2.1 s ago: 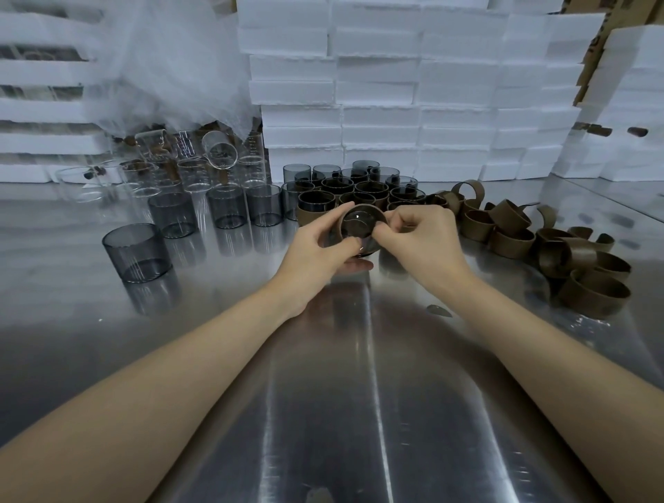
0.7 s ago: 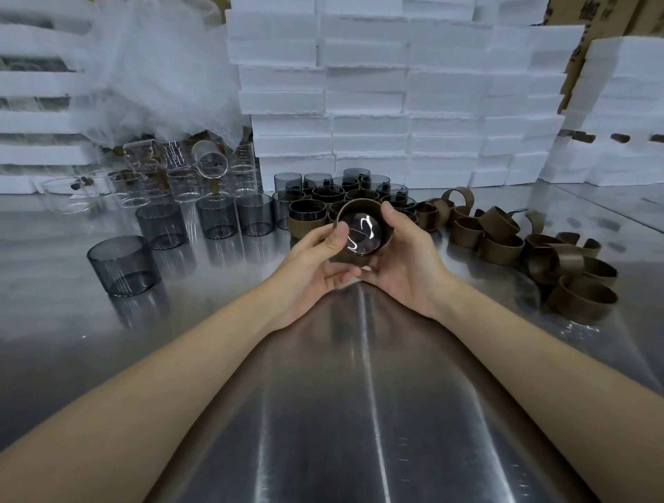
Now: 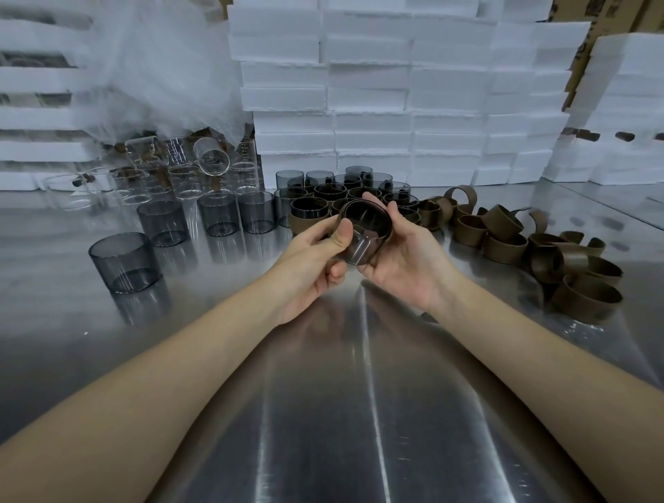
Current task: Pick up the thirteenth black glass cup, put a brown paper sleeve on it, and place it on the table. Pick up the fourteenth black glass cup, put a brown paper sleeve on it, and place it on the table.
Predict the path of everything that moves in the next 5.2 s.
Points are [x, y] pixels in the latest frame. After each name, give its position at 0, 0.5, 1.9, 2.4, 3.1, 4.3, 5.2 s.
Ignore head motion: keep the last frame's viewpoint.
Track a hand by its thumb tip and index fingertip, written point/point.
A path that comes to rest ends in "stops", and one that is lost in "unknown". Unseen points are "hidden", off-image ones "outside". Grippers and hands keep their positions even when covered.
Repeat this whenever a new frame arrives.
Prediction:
black glass cup: [362, 234] [362, 225] [353, 226] [347, 221] [349, 232] [369, 221] [369, 221]
brown paper sleeve: [365, 223] [361, 224] [353, 228] [347, 216] [350, 226] [369, 235] [369, 235]
black glass cup: [256, 212] [256, 212] [256, 212] [256, 212] [256, 212] [256, 213] [365, 232]
left hand: [353, 225]/[356, 225] [351, 227]/[356, 208] [338, 235]/[351, 222] [348, 243]/[325, 210] [348, 256]/[328, 220] [271, 226]/[259, 198] [362, 253]/[338, 211]
right hand: [388, 203]/[363, 195] [390, 197]/[355, 195] [376, 208]/[352, 217] [355, 242]/[370, 208] [356, 239]/[371, 216] [355, 267]/[340, 256] [342, 261]/[359, 207]

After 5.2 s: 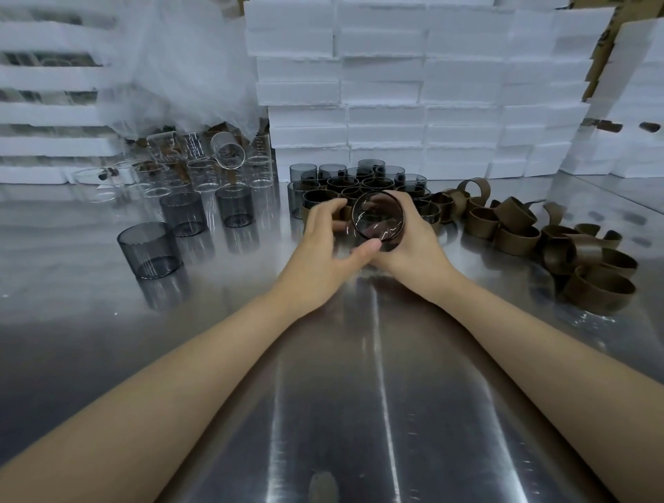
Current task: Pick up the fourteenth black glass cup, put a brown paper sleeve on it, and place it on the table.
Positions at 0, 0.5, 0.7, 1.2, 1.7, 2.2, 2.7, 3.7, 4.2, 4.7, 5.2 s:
black glass cup: [377, 221] [373, 226] [374, 226] [360, 244] [355, 242] [358, 234] [352, 242] [341, 223] [339, 231] [354, 237] hidden
left hand: [374, 242]/[351, 201] [362, 242]/[369, 204] [351, 230]/[369, 201] [353, 214]/[355, 222] [383, 254]/[355, 222] [379, 242]/[355, 201] [359, 195]/[365, 205] [340, 202]/[351, 200] [363, 216]/[357, 211] [339, 204]/[362, 203] [388, 232]/[386, 195]
right hand: [354, 250]/[371, 198] [351, 261]/[367, 205] [352, 263]/[367, 206] [350, 266]/[349, 217] [351, 265]/[346, 217] [340, 265]/[348, 221] [337, 247]/[340, 230] [362, 205]/[330, 249] [360, 217]/[324, 249] [338, 242]/[348, 239] [347, 238]/[346, 214]

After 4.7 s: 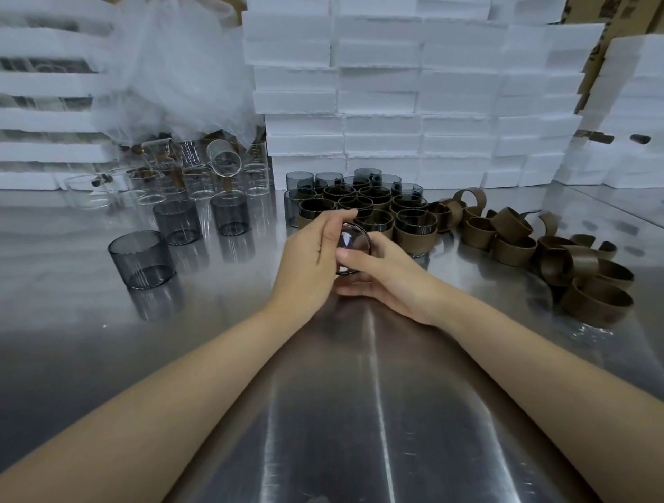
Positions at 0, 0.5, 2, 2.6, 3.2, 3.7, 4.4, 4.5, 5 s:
black glass cup: [351, 249] hidden [356, 232] [390, 267] [335, 230] [335, 236] [329, 229] [333, 230] [345, 227]
brown paper sleeve: [510, 224] [510, 224] [510, 224] [510, 224] [510, 224] [450, 216] [361, 204] [363, 209] [351, 218]
left hand: [335, 214]/[359, 213] [386, 243]/[383, 205] [348, 213]/[370, 230] [402, 261]/[394, 243] [309, 215]/[338, 223] [352, 227]/[352, 230] [336, 219]/[330, 204] [333, 220]/[334, 207] [348, 230]/[336, 201]
right hand: [334, 253]/[345, 249] [343, 248]/[342, 224] [386, 258]/[359, 248] [400, 199]/[342, 223] [466, 222]/[465, 200] [474, 236]/[476, 227] [366, 224]/[368, 223] [366, 227]/[366, 227] [351, 242]/[354, 186]

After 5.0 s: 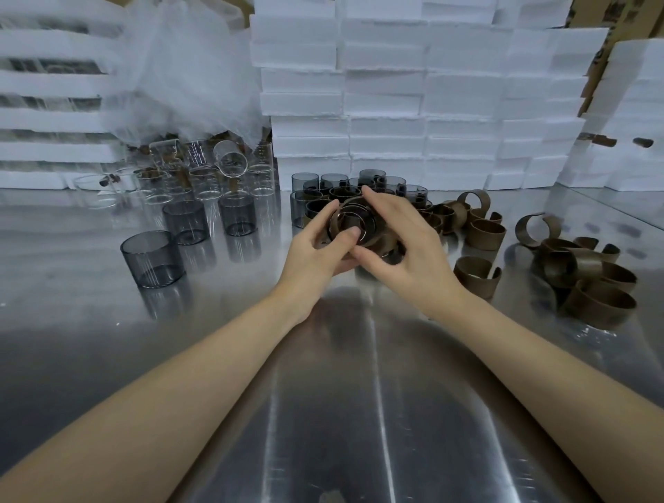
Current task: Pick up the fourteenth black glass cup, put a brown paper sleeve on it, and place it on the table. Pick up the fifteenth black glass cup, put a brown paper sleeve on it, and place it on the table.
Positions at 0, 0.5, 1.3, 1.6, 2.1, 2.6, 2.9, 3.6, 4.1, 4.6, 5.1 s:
black glass cup: [353, 228] [356, 232] [357, 226] [369, 229] [369, 232] [369, 226] [367, 225] [356, 249] [339, 215] stops
brown paper sleeve: [361, 220] [359, 225] [359, 221] [373, 216] [370, 220] [370, 219] [368, 225] [356, 261] [337, 250] [337, 250] hidden
black glass cup: [154, 259] [154, 259] [154, 259] [154, 259] [154, 259] [154, 259] [154, 259] [154, 259] [154, 259] [246, 255] [365, 269]
left hand: [356, 231]/[344, 203] [353, 243]/[363, 215] [346, 237]/[356, 206] [354, 214]/[366, 208] [345, 206]/[367, 222] [343, 205]/[365, 219] [352, 221]/[357, 214] [323, 272]/[346, 216] [233, 265]/[212, 230] [297, 250]/[299, 224] [370, 265]/[388, 222]
right hand: [359, 244]/[363, 188] [381, 229]/[364, 191] [379, 215]/[367, 204] [389, 206]/[363, 215] [393, 201]/[357, 213] [394, 198]/[369, 192] [389, 209]/[362, 207] [364, 275]/[354, 243] [346, 289]/[328, 286] [345, 285]/[329, 261] [345, 297]/[342, 245]

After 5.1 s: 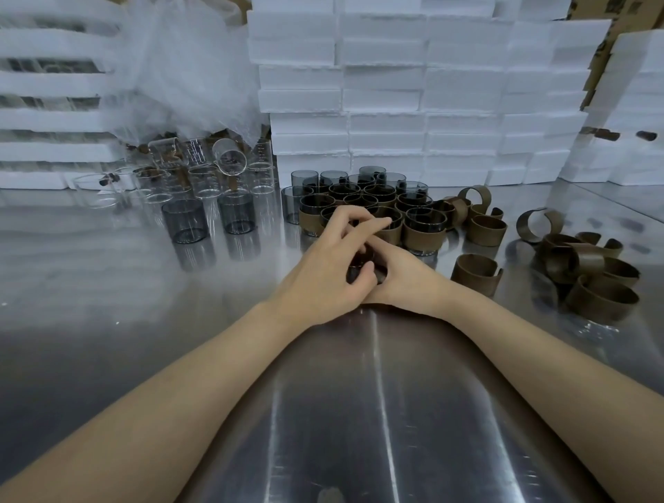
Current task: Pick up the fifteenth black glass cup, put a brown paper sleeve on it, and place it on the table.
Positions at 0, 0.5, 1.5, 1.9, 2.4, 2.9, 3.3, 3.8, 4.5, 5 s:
black glass cup: [363, 265] [366, 234] [354, 253] [348, 259] [358, 241] [365, 233] [355, 246] [355, 249] [360, 242] [380, 233]
left hand: [369, 262]/[387, 218] [380, 256]/[365, 213] [354, 222]/[346, 231] [368, 240]/[344, 233] [377, 256]/[356, 228] [336, 218]/[362, 225] [390, 271]/[367, 195] [372, 233]/[375, 225] [367, 235]/[369, 222] [371, 237]/[383, 217]
right hand: [344, 295]/[341, 242] [350, 261]/[362, 207] [345, 273]/[344, 222] [349, 283]/[339, 225] [346, 278]/[347, 220] [355, 250]/[365, 214] [364, 217]/[330, 241] [360, 221]/[326, 263] [367, 218]/[333, 264] [354, 256]/[360, 243]

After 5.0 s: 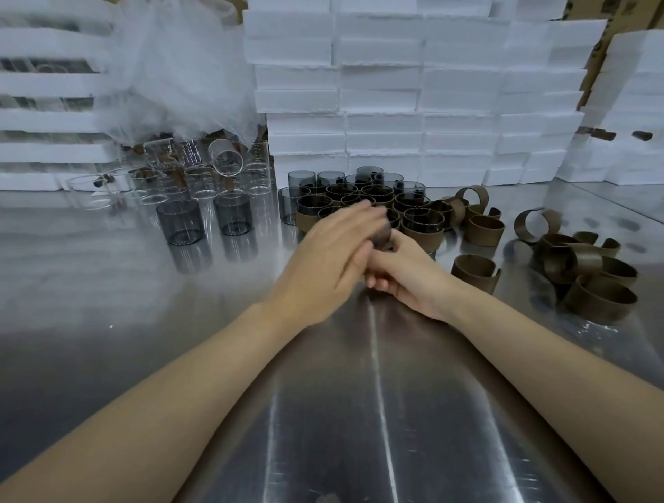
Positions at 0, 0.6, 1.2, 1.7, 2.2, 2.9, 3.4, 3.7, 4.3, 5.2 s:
black glass cup: [378, 234] [353, 248] [365, 237] [355, 227] [389, 263] [340, 234] [350, 235] [345, 232] [358, 238] [362, 246]
brown paper sleeve: [475, 274] [475, 274] [475, 274] [475, 274] [475, 274] [448, 279] [431, 282] [396, 297] [372, 227] [369, 235]
left hand: [369, 238]/[381, 218] [353, 222]/[350, 188] [342, 213]/[377, 225] [380, 232]/[346, 224] [406, 260]/[385, 242] [345, 208]/[314, 193] [368, 229]/[343, 201] [365, 231]/[333, 192] [344, 232]/[354, 205] [353, 251]/[374, 223]
right hand: [352, 257]/[357, 244] [340, 286]/[358, 257] [369, 273]/[365, 207] [392, 242]/[365, 241] [417, 195]/[364, 210] [442, 229]/[440, 232] [426, 260]/[430, 263] [388, 286]/[403, 287] [390, 219]/[411, 239] [381, 232]/[412, 249]

